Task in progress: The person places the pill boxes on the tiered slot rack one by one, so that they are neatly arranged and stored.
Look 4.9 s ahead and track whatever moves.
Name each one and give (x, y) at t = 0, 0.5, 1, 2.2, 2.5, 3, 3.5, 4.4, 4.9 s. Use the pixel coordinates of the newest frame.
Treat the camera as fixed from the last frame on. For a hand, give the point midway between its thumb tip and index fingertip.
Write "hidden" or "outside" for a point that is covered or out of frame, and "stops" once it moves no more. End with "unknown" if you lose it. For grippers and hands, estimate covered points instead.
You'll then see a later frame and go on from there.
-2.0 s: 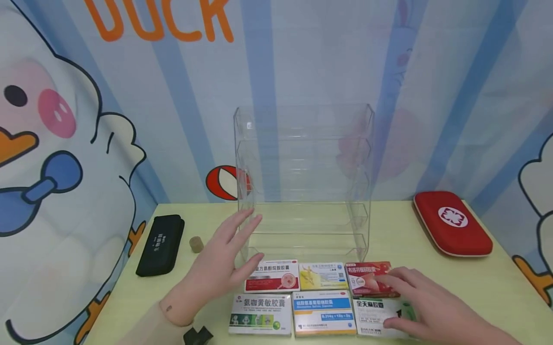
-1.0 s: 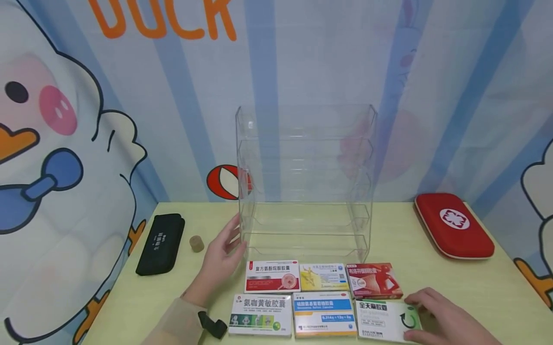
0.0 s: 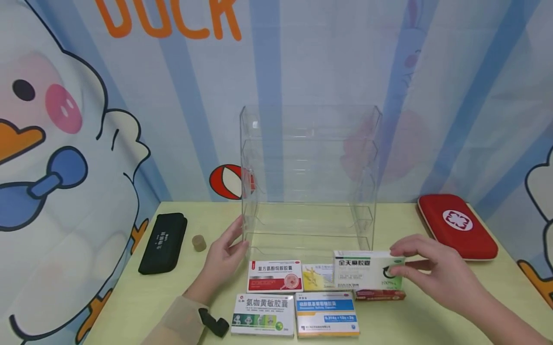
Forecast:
white and green medicine box with black circular arrow: (369, 271) (334, 189) (312, 149) (285, 112) (281, 118) stops
right hand: (380, 256) (351, 189) (330, 151) (300, 115) (297, 119) (297, 121) (307, 135) (328, 210) (326, 254)

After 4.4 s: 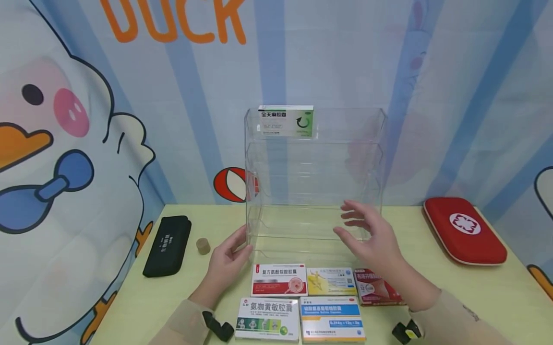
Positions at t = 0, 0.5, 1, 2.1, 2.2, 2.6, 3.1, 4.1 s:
blue, white and orange medicine box: (332, 319) (332, 319) (332, 319) (332, 320) (333, 319) (335, 323) (336, 323) (340, 291)
right hand: (333, 213) (332, 258) (333, 288) (334, 307) (334, 307) (336, 308) (333, 307) (342, 279)

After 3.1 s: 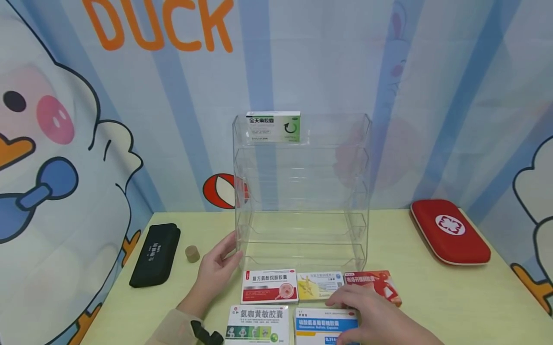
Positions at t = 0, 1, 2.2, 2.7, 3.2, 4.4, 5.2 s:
blue, white and orange medicine box: (327, 328) (330, 294) (341, 134) (344, 96) (342, 100) (338, 123) (337, 124)
right hand: (324, 311) (331, 283) (351, 133) (355, 100) (348, 99) (339, 119) (339, 117)

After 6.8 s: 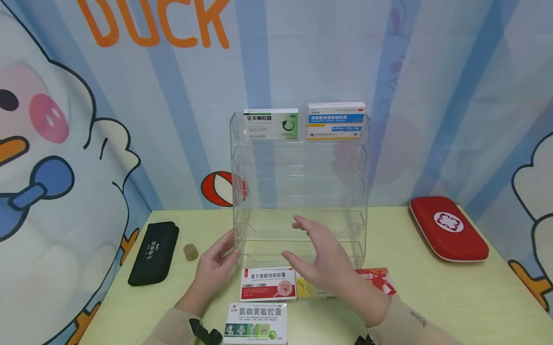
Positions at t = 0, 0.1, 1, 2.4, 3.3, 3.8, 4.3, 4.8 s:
white medicine box with green picture strip: (256, 323) (256, 323) (256, 323) (256, 324) (259, 320) (267, 292) (282, 238) (284, 186)
right hand: (288, 230) (284, 238) (274, 281) (264, 313) (271, 300) (281, 279) (297, 231) (301, 185)

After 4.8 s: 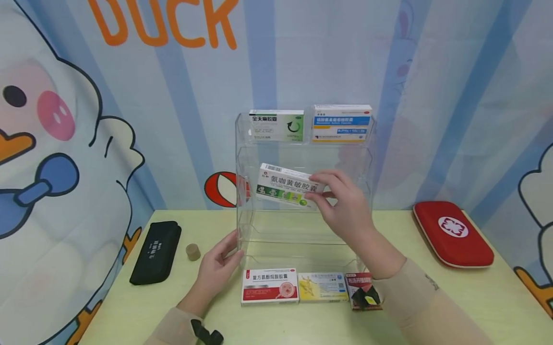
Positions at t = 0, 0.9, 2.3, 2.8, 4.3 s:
white medicine box with green picture strip: (289, 187) (281, 153) (273, 160) stops
right hand: (306, 186) (296, 151) (290, 157) (293, 165) (353, 238)

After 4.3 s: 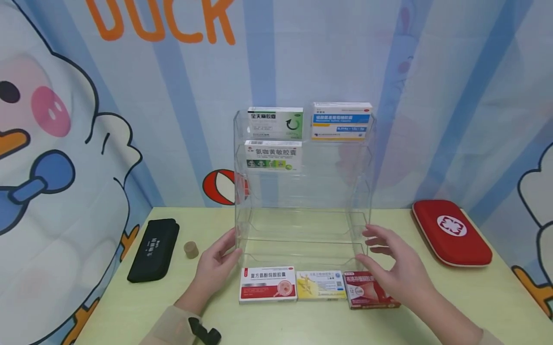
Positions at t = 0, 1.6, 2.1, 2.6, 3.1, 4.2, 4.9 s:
red medicine box: (370, 289) (370, 289) (375, 289) (378, 294) (374, 287) (352, 200) (345, 145)
right hand: (352, 236) (373, 275) (376, 278) (378, 276) (378, 268) (363, 193) (357, 144)

